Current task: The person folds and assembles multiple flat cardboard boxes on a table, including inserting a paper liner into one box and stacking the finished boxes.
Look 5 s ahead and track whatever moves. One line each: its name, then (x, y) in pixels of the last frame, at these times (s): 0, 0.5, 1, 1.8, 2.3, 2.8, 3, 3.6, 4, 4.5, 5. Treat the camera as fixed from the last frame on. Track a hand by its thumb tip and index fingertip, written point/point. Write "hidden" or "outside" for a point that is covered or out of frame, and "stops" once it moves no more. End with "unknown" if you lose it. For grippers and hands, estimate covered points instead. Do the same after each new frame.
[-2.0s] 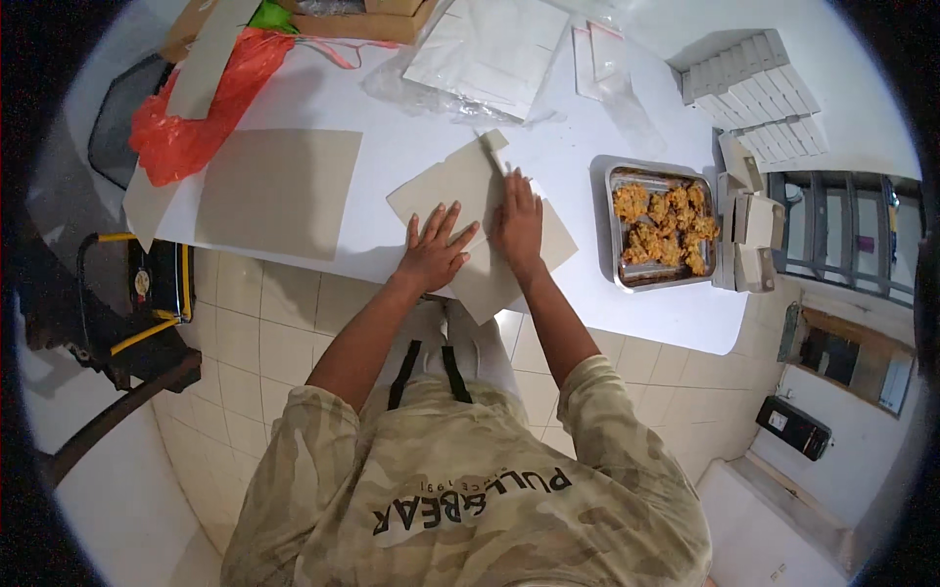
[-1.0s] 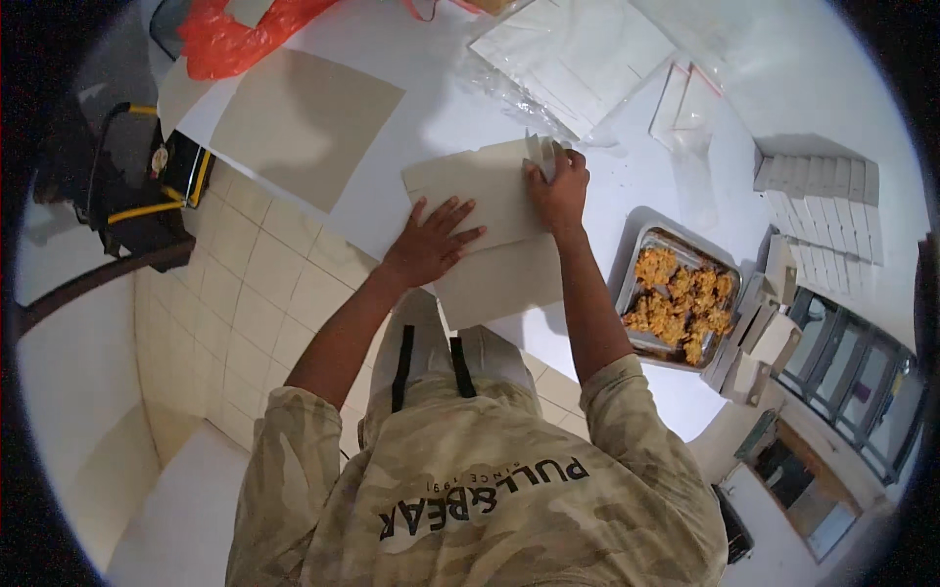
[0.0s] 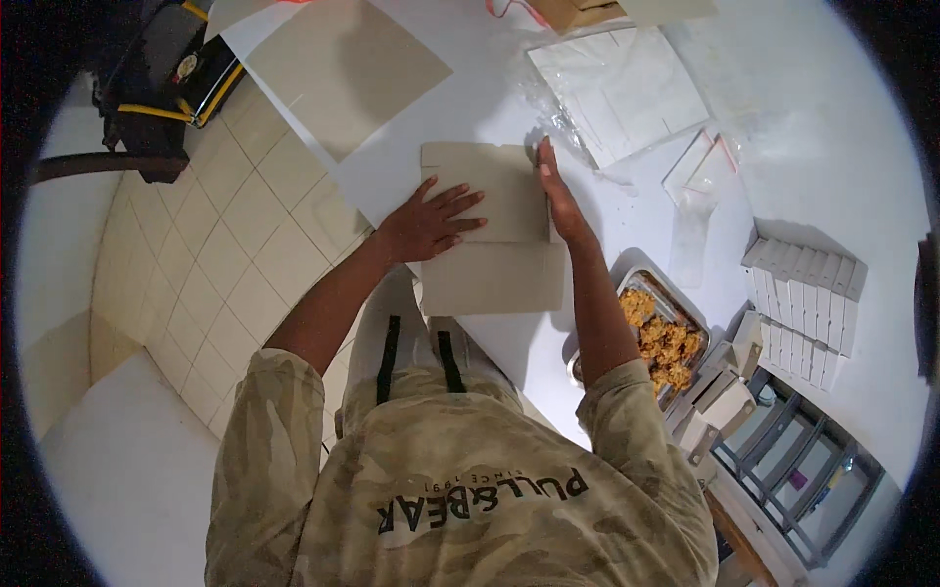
flat cardboard box blank: (492, 233) (481, 232) (484, 233) (481, 234) (485, 234) (488, 236) (489, 232) (490, 228) (490, 229) (486, 233) (484, 253)
left hand: (460, 239)/(482, 221) (450, 212)/(437, 177) (450, 194)/(435, 179) (441, 175)/(418, 155) (467, 176)/(451, 135) (488, 177)/(468, 143) (491, 177)/(470, 143) (420, 173)/(429, 139) (431, 183)/(442, 152) (449, 178)/(467, 148) (465, 220)/(473, 182)
right hand: (552, 164)/(548, 143) (500, 182)/(519, 146) (498, 185)/(521, 149) unknown

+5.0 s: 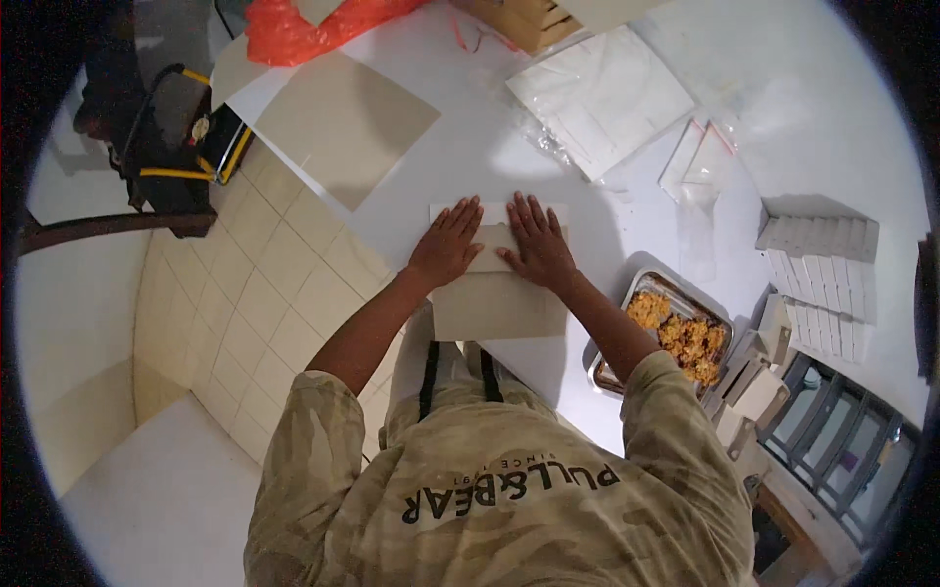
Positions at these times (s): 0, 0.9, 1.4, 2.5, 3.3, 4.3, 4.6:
flat cardboard box blank: (498, 274) (488, 235) (495, 212) (479, 211) stops
left hand: (477, 246)/(479, 209) (440, 222)/(432, 208) (464, 176)/(445, 172) (427, 223)/(408, 191) (419, 221)/(409, 191) (433, 200)/(432, 187) (439, 192)/(425, 196)
right hand: (502, 249)/(514, 205) (541, 254)/(574, 231) (512, 257)/(563, 255) (499, 266)/(540, 262) (479, 270)/(516, 241) (466, 269)/(502, 246) (468, 271)/(502, 247)

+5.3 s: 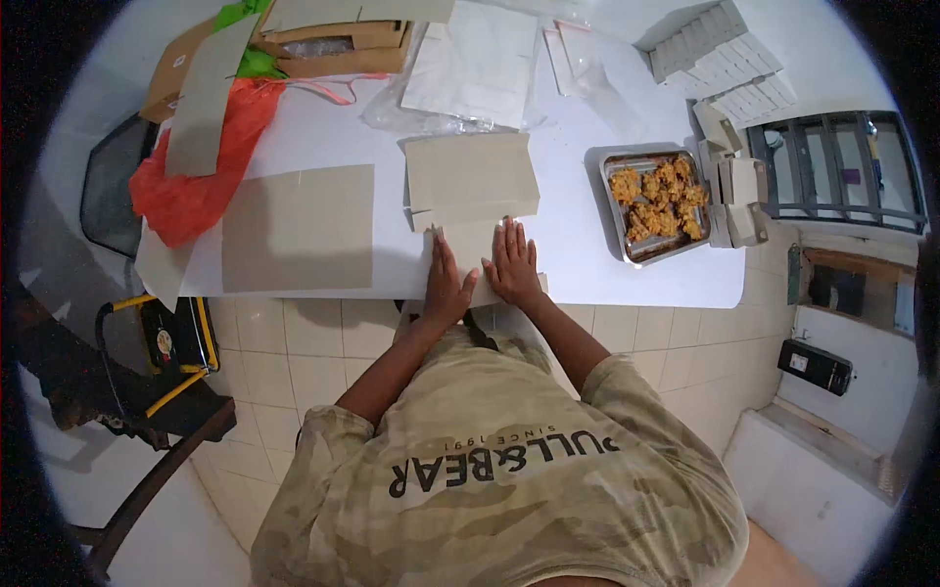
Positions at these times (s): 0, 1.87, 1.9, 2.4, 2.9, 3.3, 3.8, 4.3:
left hand: (474, 270)/(443, 237) (455, 283)/(447, 277) (452, 281)/(444, 277) (461, 283)/(467, 251) (449, 318)/(444, 288) (431, 280)/(418, 286) (453, 289)/(449, 286) (437, 252)/(417, 229)
right hand: (488, 262)/(501, 228) (510, 273)/(509, 262) (509, 271)/(509, 259) (485, 291)/(490, 255) (523, 311)/(521, 287) (525, 283)/(542, 277) (516, 296)/(522, 277) (527, 231)/(552, 214)

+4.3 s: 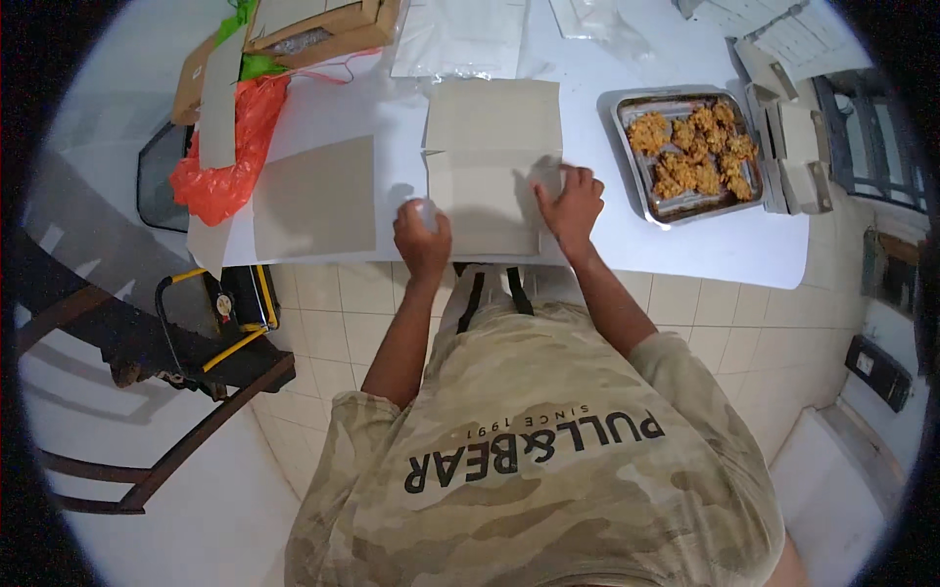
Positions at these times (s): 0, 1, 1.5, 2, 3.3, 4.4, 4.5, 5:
flat cardboard box blank: (493, 167) (497, 161) (498, 164) (495, 163) (503, 163) (496, 166) (492, 175) (466, 180)
left hand: (445, 214)/(422, 192) (482, 179)/(471, 155) (486, 181)/(475, 159) (453, 181)/(438, 159) (459, 165)/(459, 158) (456, 167)/(448, 170) (453, 163)/(445, 169) (391, 159)/(389, 163)
right hand: (537, 187)/(565, 168) (538, 180)/(543, 152) (507, 196)/(523, 150) (547, 191)/(544, 154) (467, 158)/(471, 146) (478, 159)/(482, 143) (480, 165)/(486, 147) (501, 171)/(516, 147)

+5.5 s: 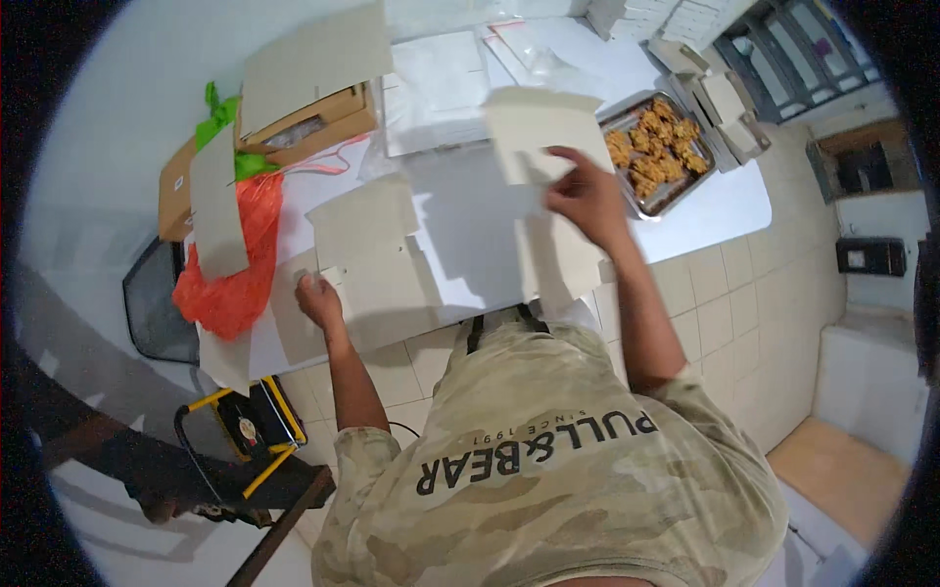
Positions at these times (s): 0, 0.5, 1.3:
flat cardboard box blank: (555, 198) (530, 235) (541, 239)
left hand: (315, 278)/(307, 276) (496, 262)/(478, 253) (491, 261)/(494, 261)
right hand: (548, 198)/(551, 158) (496, 235)/(494, 226) (515, 267)/(515, 263)

